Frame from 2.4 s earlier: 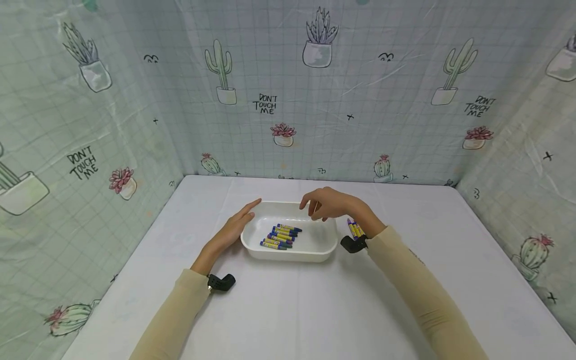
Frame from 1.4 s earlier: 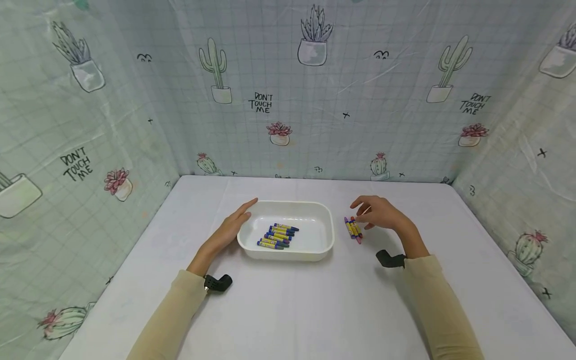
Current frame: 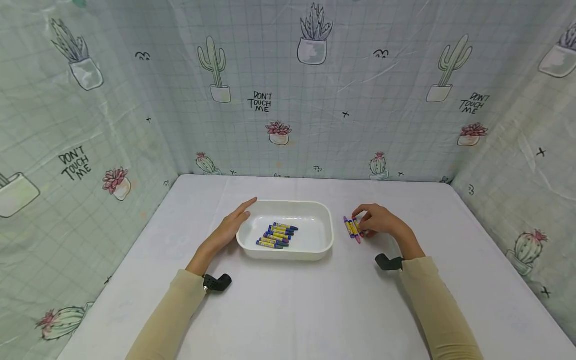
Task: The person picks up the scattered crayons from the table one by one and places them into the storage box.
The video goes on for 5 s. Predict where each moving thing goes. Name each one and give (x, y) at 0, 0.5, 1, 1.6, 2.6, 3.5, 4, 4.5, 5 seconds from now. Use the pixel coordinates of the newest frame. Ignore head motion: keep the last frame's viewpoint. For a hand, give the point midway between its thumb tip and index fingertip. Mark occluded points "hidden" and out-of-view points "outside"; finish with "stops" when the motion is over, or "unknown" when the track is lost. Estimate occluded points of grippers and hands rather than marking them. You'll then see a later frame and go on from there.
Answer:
red crayon with yellow wrapper: (357, 226) (359, 225) (358, 224) (356, 220) (332, 212) (301, 217) (305, 223) (304, 225) (304, 228)
right hand: (354, 223) (354, 223) (354, 222) (353, 217) (326, 210) (294, 217) stops

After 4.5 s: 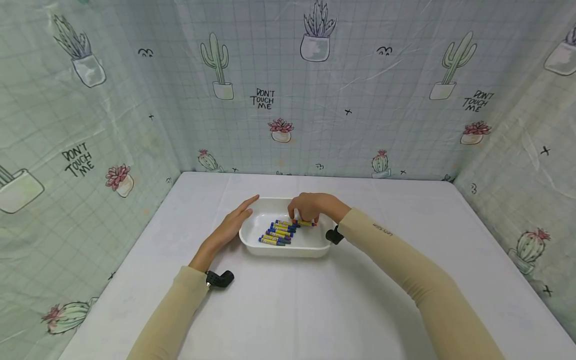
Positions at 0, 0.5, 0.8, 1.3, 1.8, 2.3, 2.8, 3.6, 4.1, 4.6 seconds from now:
right hand: (297, 220) (298, 218) (304, 214) (326, 207) (351, 209) (355, 215) (354, 222) stops

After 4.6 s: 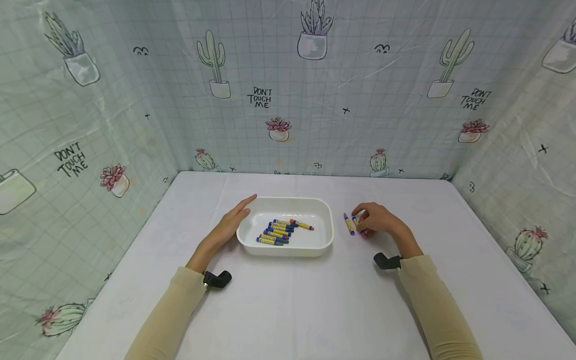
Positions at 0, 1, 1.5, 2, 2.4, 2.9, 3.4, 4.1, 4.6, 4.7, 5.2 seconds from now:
pink crayon with yellow wrapper: (359, 226) (358, 221) (356, 218) (345, 208) (320, 207) (308, 215) (308, 218) stops
right hand: (353, 223) (353, 218) (351, 215) (339, 206) (313, 205) (299, 213) (299, 217) (298, 216) (298, 219) (298, 218) (305, 208)

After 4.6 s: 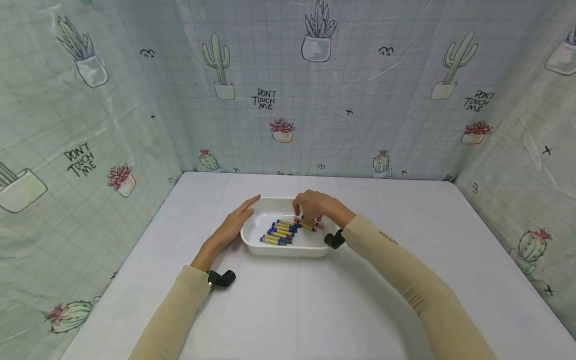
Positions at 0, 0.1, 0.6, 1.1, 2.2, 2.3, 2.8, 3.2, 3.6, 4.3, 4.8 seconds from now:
right hand: (301, 219) (301, 219) (308, 209) (338, 206) (352, 216) stops

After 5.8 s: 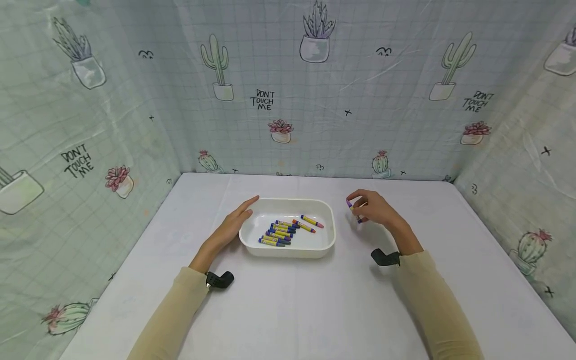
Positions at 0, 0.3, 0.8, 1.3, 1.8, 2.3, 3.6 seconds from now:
purple crayon with yellow wrapper: (355, 212) (345, 200) (310, 199) (287, 219) (283, 225) stops
right hand: (347, 206) (338, 196) (301, 196) (279, 217) (275, 225) (274, 226) (282, 221)

